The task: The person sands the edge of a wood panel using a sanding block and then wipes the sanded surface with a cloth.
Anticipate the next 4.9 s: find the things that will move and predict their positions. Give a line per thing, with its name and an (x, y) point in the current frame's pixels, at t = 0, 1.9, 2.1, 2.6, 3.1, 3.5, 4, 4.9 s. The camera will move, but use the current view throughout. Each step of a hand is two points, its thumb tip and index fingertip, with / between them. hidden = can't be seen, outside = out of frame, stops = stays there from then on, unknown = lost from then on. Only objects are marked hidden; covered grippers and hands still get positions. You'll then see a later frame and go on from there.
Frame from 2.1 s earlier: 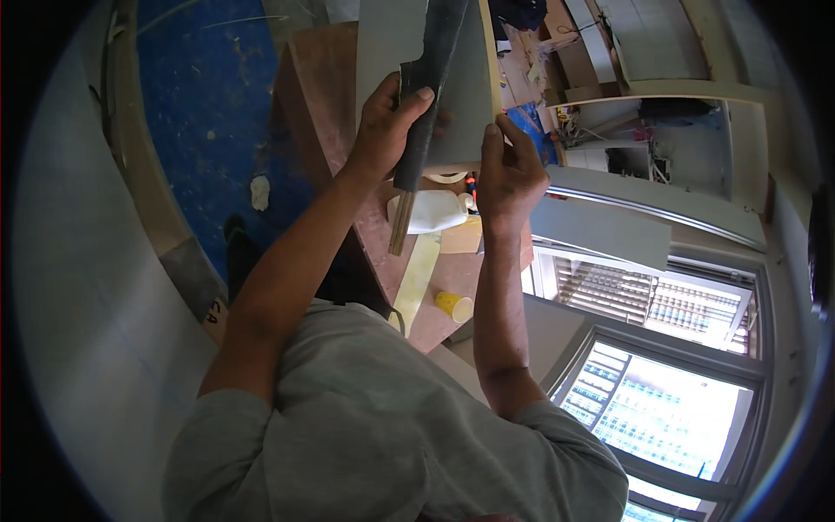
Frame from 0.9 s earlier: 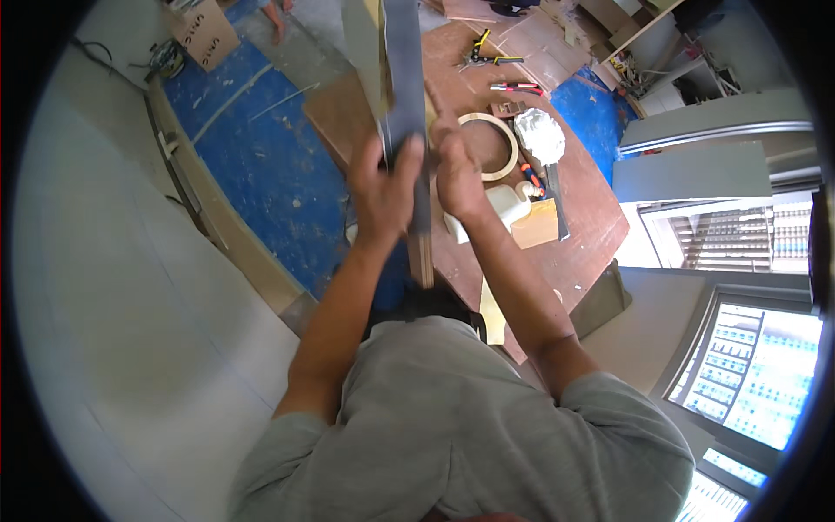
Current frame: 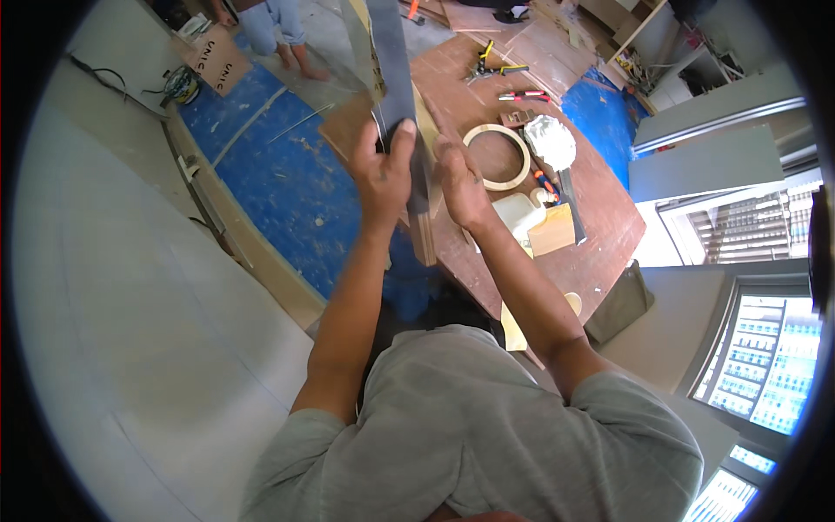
sandpaper-wrapped wooden sanding block: (401, 111) (384, 122) (391, 129) (418, 138) (413, 139) (404, 139) (382, 112) (388, 133)
grey laminated wood panel: (411, 91) (405, 98) (406, 101) (385, 115) (378, 95) (379, 90) (400, 104) (401, 99)
left hand: (409, 130)/(404, 117) (379, 116)/(386, 110) (391, 124)/(399, 124) (431, 162)/(419, 151) (422, 157)/(410, 147) (413, 152)/(404, 149) (387, 110)/(384, 111) (370, 122)/(387, 114)
right hand: (440, 141)/(432, 98) (447, 140)/(463, 118) (461, 117)/(468, 114) (457, 135)/(446, 110) (438, 132)/(425, 106) (427, 127)/(410, 119) (418, 142)/(409, 120) (436, 152)/(445, 102)

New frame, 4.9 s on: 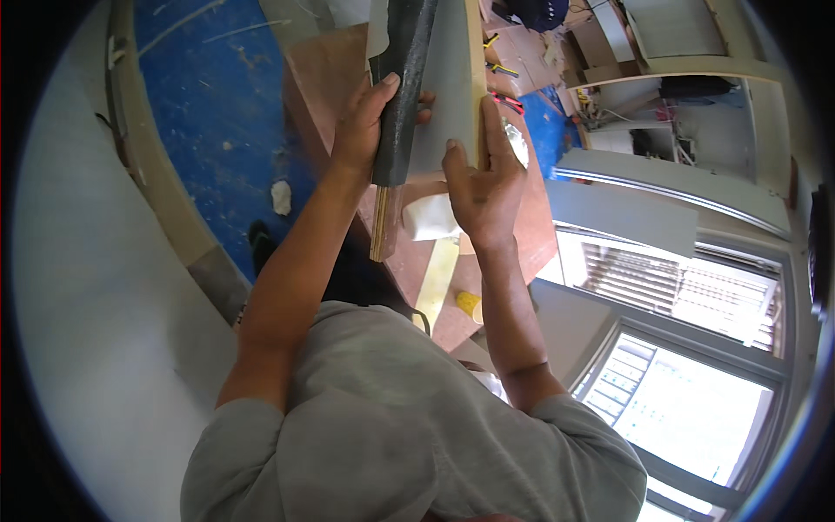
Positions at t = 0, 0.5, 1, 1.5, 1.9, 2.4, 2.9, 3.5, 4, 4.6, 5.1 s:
sandpaper-wrapped wooden sanding block: (402, 98) (417, 110) (471, 130) (423, 51) (430, 48) (420, 27) (388, 69) (415, 20) outside (430, 39) (436, 39)
grey laminated wood panel: (444, 72) (451, 94) (420, 75) (446, 43) (446, 50) (449, 32) (433, 36) (440, 37) (427, 14) outside outside
left hand: (392, 77)/(409, 75) (420, 93)/(428, 98) (471, 162)/(457, 137) (438, 49)/(421, 46) (439, 50)/(421, 53) (433, 14)/(424, 18) (390, 73)/(393, 67) (429, 17)/(416, 23) outside (419, 69)/(414, 53) (432, 65)/(430, 51)
right hand: (452, 148)/(488, 102) (500, 106)/(516, 87) (500, 103)/(472, 80) (460, 82)/(451, 52) (454, 89)/(430, 77) (453, 87)/(456, 54) (458, 42)/(451, 22) (462, 48)/(474, 27) (436, 43)/(441, 22) (438, 24)/(428, 11) (450, 29)/(441, 13)

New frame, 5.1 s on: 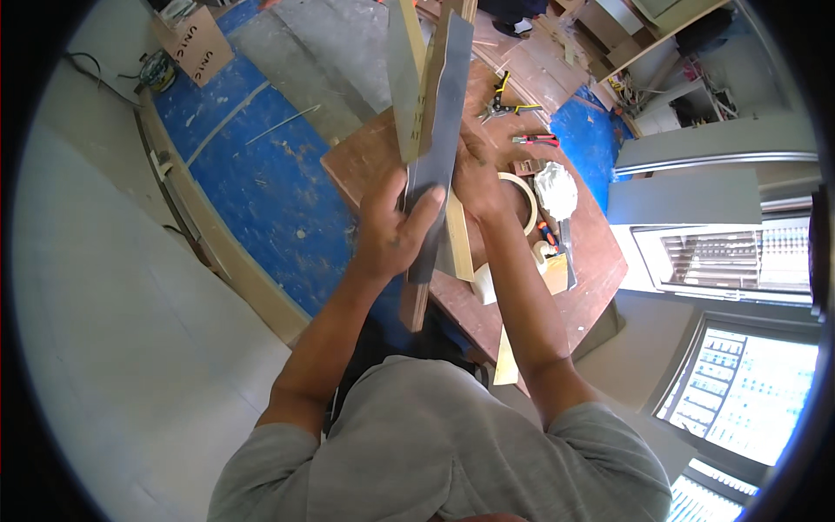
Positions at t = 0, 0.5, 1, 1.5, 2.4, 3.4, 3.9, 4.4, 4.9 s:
sandpaper-wrapped wooden sanding block: (432, 159) (394, 131) (410, 170) (471, 164) (422, 136) (420, 108) (417, 100) (419, 89) (396, 194)
grey laminated wood panel: (408, 91) (429, 143) (443, 151) (429, 128) (397, 91) (446, 148) (447, 147) (444, 140) (440, 151)
left hand: (436, 189)/(432, 171) (392, 125)/(401, 120) (414, 182)/(417, 164) (477, 190)/(471, 159) (430, 153)/(425, 140) (425, 114)/(422, 102) (431, 103)/(427, 89) (424, 79)/(418, 71) (387, 193)/(402, 185)
right hand: (445, 128)/(433, 107) (446, 122)/(445, 89) (462, 125)/(470, 90) (484, 166)/(482, 146) (448, 141)/(435, 110) (465, 146)/(463, 112) (473, 144)/(474, 109) (481, 133)/(482, 95) (477, 123)/(477, 87)

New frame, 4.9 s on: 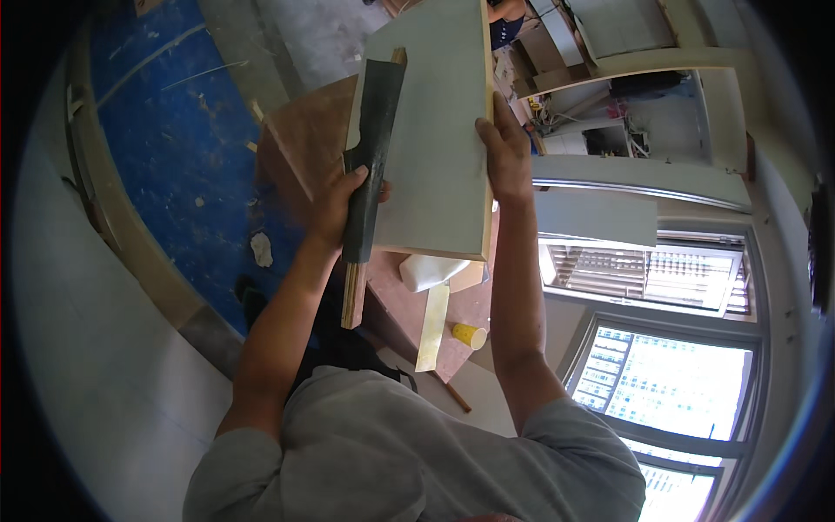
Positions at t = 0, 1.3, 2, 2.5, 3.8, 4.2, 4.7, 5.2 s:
sandpaper-wrapped wooden sanding block: (369, 170) (446, 42) (382, 63) (460, 140) (381, 117) (451, 136) (436, 51) (447, 57)
grey laminated wood panel: (431, 137) (428, 118) (420, 96) (408, 103) (424, 129) (413, 115) (425, 129) (427, 133)
left hand: (363, 166)/(375, 162) (442, 61)/(432, 62) (385, 60)/(388, 59) (437, 187)/(447, 149) (378, 104)/(393, 103) (436, 176)/(441, 137) (441, 58)/(439, 47) (454, 61)/(447, 52)
right hand: (482, 122)/(485, 89) (446, 116)/(458, 82) (441, 99)/(456, 64) (457, 99)/(459, 72) (473, 119)/(480, 88) (493, 127)/(483, 105) (464, 123)/(464, 90) (468, 122)/(466, 95)

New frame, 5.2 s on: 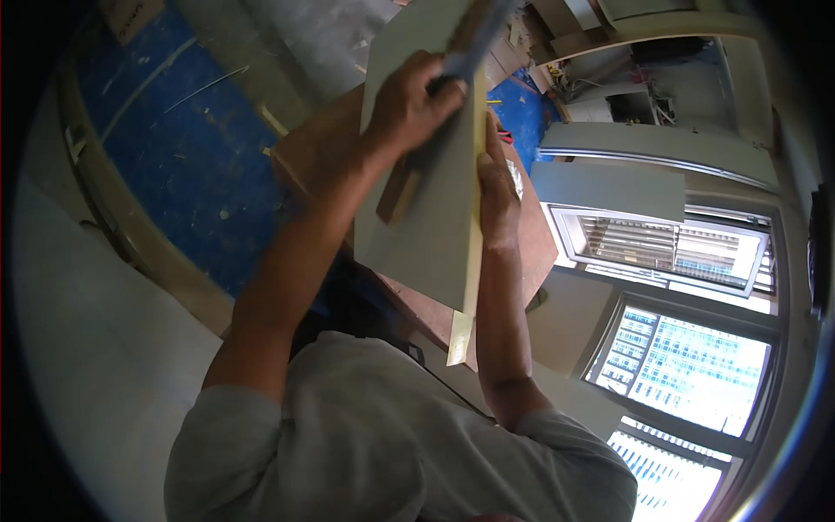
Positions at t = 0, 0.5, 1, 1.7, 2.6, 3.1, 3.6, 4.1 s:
sandpaper-wrapped wooden sanding block: (450, 81) (353, 148) (342, 163) (439, 96) (455, 166) (365, 78) (353, 158) (333, 154)
grey laminated wood panel: (437, 170) (417, 160) (423, 166) (416, 170) (413, 135) (424, 143) (416, 157) (415, 130)
left hand: (458, 86)/(449, 73) (354, 156)/(353, 136) (344, 185)/(345, 172) (441, 111)/(434, 98) (433, 195)/(429, 174) (375, 56)/(372, 49) (352, 177)/(349, 171) (327, 186)/(323, 180)
right hand: (480, 157)/(476, 118) (459, 189)/(483, 140) (481, 97)/(490, 73) (458, 96)/(452, 63) (458, 109)/(454, 82) (484, 100)/(473, 70) (460, 188)/(468, 150) (461, 107)/(465, 82)

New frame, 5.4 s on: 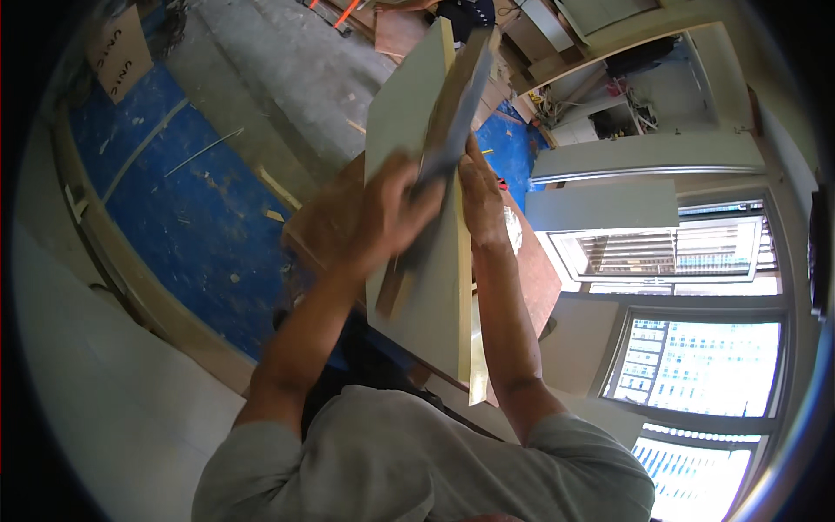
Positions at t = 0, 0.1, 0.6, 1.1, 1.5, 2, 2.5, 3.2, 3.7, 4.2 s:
sandpaper-wrapped wooden sanding block: (440, 159) (439, 191) (377, 170) (361, 229) (361, 233) (404, 206) (437, 185) (334, 132) (301, 189) (288, 197)
grey laminated wood panel: (431, 228) (423, 172) (426, 205) (428, 211) (431, 228) (433, 240) (395, 173) (403, 227) (391, 257) (411, 237)
left hand: (439, 186)/(434, 170) (438, 219)/(433, 202) (376, 162)/(380, 155) (362, 234)/(365, 225) (360, 249)/(362, 240) (406, 248)/(400, 225) (438, 222)/(433, 195) (334, 103)/(342, 100) (276, 176)/(312, 163) (265, 185)/(300, 170)
right hand: (461, 157)/(465, 121) (461, 161)/(465, 121) (471, 154)/(475, 127) (455, 151)/(477, 105) (460, 174)/(475, 134) (439, 145)/(438, 120) (446, 165)/(439, 143) (415, 152)/(408, 119) (375, 213)/(376, 163) (391, 266)/(397, 206)

